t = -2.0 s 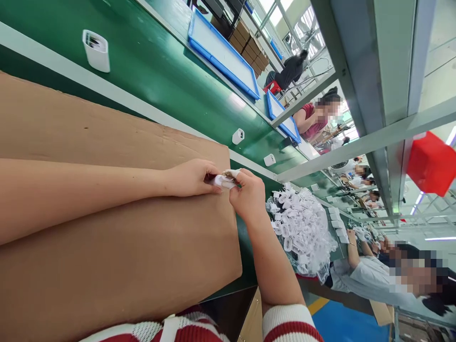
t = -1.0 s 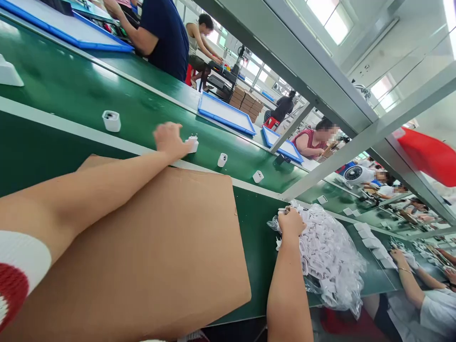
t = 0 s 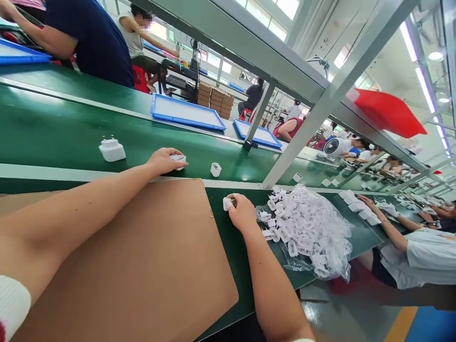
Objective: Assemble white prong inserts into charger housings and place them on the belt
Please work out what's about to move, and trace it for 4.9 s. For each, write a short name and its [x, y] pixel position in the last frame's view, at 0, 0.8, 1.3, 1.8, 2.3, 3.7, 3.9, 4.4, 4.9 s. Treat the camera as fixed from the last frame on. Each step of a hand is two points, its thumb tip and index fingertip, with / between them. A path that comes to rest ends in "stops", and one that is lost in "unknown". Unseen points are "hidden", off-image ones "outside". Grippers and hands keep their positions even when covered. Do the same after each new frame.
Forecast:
white charger housing: [178, 160] [185, 193] [190, 224] [172, 220] [161, 221] [205, 177] [214, 170] [181, 170] [181, 170]
white charger housing: [215, 169] [198, 188] [184, 189] stops
white prong insert: [228, 203] [237, 200] [206, 213] [165, 217] [148, 219] [204, 173] [214, 166] [181, 165] [181, 165]
left hand: [195, 162]/[182, 160] [205, 200]/[205, 192] [205, 224]/[206, 216] [203, 226]/[206, 220] [202, 231]/[198, 224] [186, 224]/[200, 205] [191, 218]/[198, 203] [200, 222]/[201, 199] [197, 220]/[198, 213]
right hand: [230, 204]/[227, 200] [224, 198]/[225, 192] [218, 208]/[218, 198] [209, 216]/[202, 211] [213, 219]/[199, 221] [228, 183]/[228, 175] [228, 177]/[231, 168] [268, 203]/[267, 202] [201, 195]/[205, 203]

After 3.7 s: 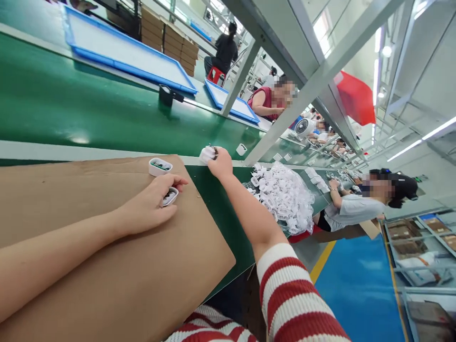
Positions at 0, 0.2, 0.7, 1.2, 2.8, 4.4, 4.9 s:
white charger housing: [169, 197] [170, 196] [167, 196] [170, 199] hidden [121, 123] outside
white charger housing: [207, 157] [210, 148] [176, 147] stops
white charger housing: [242, 149] [242, 149] [242, 149] [242, 149] [242, 149] [242, 149] [141, 129]
white prong insert: [209, 152] [213, 143] [177, 140] stops
white prong insert: hidden hidden hidden [182, 192] [163, 196] [119, 115] outside
white prong insert: hidden hidden hidden hidden hidden [244, 174] [227, 178]
left hand: [173, 206]/[184, 186] [177, 200]/[180, 184] [189, 203]/[183, 179] [185, 201]/[182, 194] unknown
right hand: [210, 160]/[209, 151] [209, 153]/[211, 143] [252, 181]/[251, 180] [191, 175]/[193, 183] [194, 196]/[183, 201] [242, 172]/[242, 167] [221, 178]/[219, 168]

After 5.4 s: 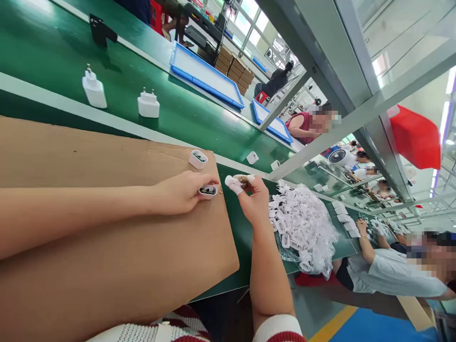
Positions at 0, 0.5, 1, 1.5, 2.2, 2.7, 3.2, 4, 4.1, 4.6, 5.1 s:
white charger housing: [207, 192] [188, 183] [190, 184] [201, 143] [54, 73] stops
white charger housing: [252, 158] [252, 158] [252, 158] [252, 158] [252, 158] [215, 188] [202, 191] [200, 191] [200, 191] [199, 189] [185, 112]
white prong insert: [232, 182] [202, 184] [202, 183] [201, 137] [164, 104] [164, 104] [164, 104] [164, 104] hidden hidden hidden
white prong insert: hidden hidden hidden hidden [254, 179] [247, 184] [205, 189] [192, 185] [192, 186] [206, 188] [188, 107]
left hand: [210, 196]/[217, 187] [212, 194]/[202, 195] [211, 194]/[203, 196] [205, 151]/[201, 139] [213, 145]/[223, 137] [223, 192]/[218, 187] [211, 199]/[203, 198] [210, 200]/[197, 198] [210, 199]/[197, 197] [212, 198]/[207, 195] [195, 120]/[183, 108]
right hand: [231, 181]/[232, 178] [219, 193]/[208, 185] [219, 191]/[211, 192] [269, 185]/[268, 180] [250, 178]/[253, 176] [242, 183]/[243, 177] [218, 192]/[208, 185] [218, 190]/[205, 184] [218, 191]/[205, 186] [213, 194]/[207, 186] [275, 207]/[275, 201]

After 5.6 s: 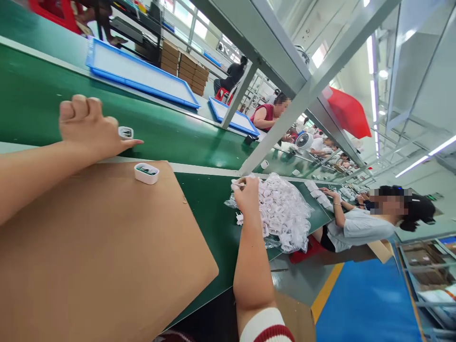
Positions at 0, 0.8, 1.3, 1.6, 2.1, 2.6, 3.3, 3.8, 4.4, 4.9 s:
white charger housing: [78, 119] outside outside outside outside hidden hidden hidden hidden hidden
white charger housing: [126, 135] [163, 204] [142, 207] [139, 206] [140, 207] [143, 145] [90, 132] stops
white charger housing: [264, 164] [264, 164] [264, 164] [264, 164] [264, 164] [264, 164] [264, 164] [240, 174] [197, 190] [171, 208]
white prong insert: [77, 112] outside outside outside outside hidden hidden hidden hidden hidden
white prong insert: [236, 186] [166, 192] [145, 202] [144, 202] [156, 204] [142, 139] [88, 124] stops
white prong insert: hidden hidden hidden hidden hidden hidden hidden [247, 184] [225, 180] [195, 195]
left hand: [153, 139]/[134, 120] [174, 211]/[171, 205] [172, 209]/[164, 212] [170, 209]/[159, 213] [172, 210]/[161, 213] [150, 147]/[143, 138] [179, 145]/[167, 117] unknown
right hand: [235, 186]/[238, 182] [185, 196]/[191, 184] [181, 201]/[173, 195] [187, 201]/[172, 197] [189, 205]/[177, 202] [237, 195]/[233, 185] [235, 197]/[234, 189] [245, 193]/[244, 183] [225, 179]/[225, 175] [189, 196]/[193, 183]

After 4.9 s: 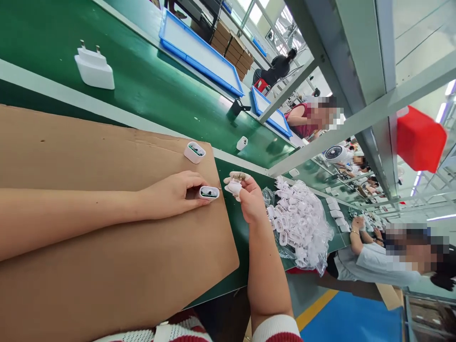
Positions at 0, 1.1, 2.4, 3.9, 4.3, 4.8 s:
white charger housing: [208, 193] [194, 192] [189, 193] [90, 56] [58, 39] outside
white charger housing: [242, 143] [242, 143] [242, 143] [242, 143] [242, 143] [190, 189]
white prong insert: [233, 187] [185, 190] [172, 192] [80, 37] [42, 19] hidden
white prong insert: hidden hidden hidden hidden [253, 195] [213, 180]
left hand: [214, 201]/[210, 194] [208, 199]/[199, 201] [207, 201]/[199, 201] [127, 81]/[101, 62] [150, 93]/[125, 77] [192, 194]/[188, 188]
right hand: [228, 187]/[232, 174] [221, 192]/[210, 184] [225, 200]/[207, 188] [277, 215]/[271, 206] [250, 192]/[249, 189] [213, 184]/[215, 174]

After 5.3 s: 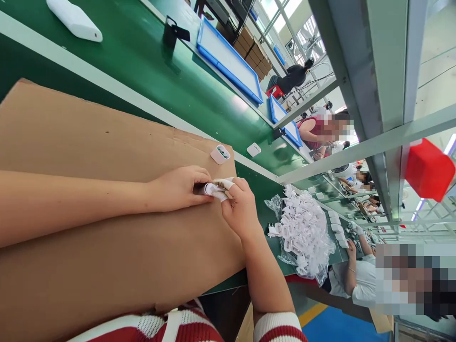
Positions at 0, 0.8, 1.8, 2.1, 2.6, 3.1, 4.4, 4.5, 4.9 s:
white charger housing: [203, 189] hidden [187, 98] stops
white charger housing: [254, 149] [254, 149] [231, 134] [237, 125] [232, 198] [221, 193] [243, 193] [247, 168] [215, 115]
white prong insert: [214, 190] [214, 188] [190, 88] [190, 88] [190, 88] [190, 88] hidden hidden hidden
white prong insert: hidden hidden [273, 184] [256, 188] [245, 196] [229, 194] [229, 181] [229, 153] [211, 107]
right hand: [226, 195]/[213, 187] [220, 193]/[212, 192] [280, 184]/[275, 184] [256, 186]/[254, 183] [243, 197]/[245, 188] [232, 193]/[228, 186] [254, 192]/[259, 179] [282, 199]/[284, 190] [290, 210]/[293, 204]

